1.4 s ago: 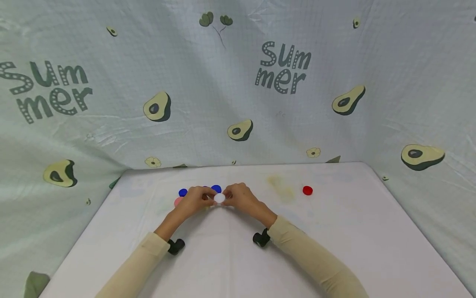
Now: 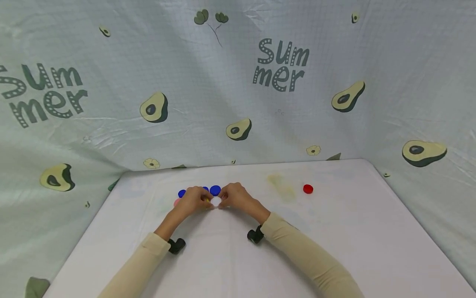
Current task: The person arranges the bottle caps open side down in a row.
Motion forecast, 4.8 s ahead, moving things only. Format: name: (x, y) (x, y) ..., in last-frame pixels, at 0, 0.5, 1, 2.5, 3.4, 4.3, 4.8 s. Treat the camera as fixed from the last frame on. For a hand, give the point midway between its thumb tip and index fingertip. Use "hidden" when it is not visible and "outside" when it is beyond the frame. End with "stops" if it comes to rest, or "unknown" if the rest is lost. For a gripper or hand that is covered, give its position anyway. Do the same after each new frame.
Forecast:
left hand: (210, 203) (209, 203) (227, 201) (297, 187) (303, 188) (301, 187) (297, 184)
right hand: (216, 203) (217, 202) (239, 196) (309, 187) (307, 188) (307, 189) (302, 186)

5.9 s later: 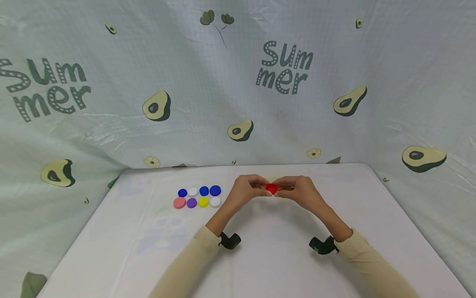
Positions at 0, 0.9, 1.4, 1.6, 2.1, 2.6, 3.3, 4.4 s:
red bottle cap: (271, 189) (251, 197) (235, 205) (229, 205) (214, 202) (201, 204) (184, 209) (181, 213)
left hand: (267, 189) (247, 199) (232, 207) (226, 206) (211, 203) (194, 202) (180, 210) (176, 214)
right hand: (271, 190) (250, 199) (235, 206) (229, 207) (213, 203) (201, 205) (184, 210) (180, 214)

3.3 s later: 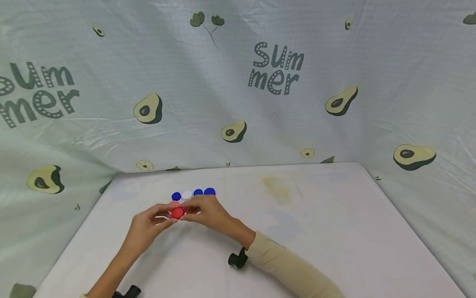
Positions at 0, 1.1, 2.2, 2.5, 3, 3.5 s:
red bottle cap: (178, 213) (175, 217) (170, 222) stops
left hand: (173, 213) (170, 218) (165, 224) stops
right hand: (178, 213) (173, 218) stops

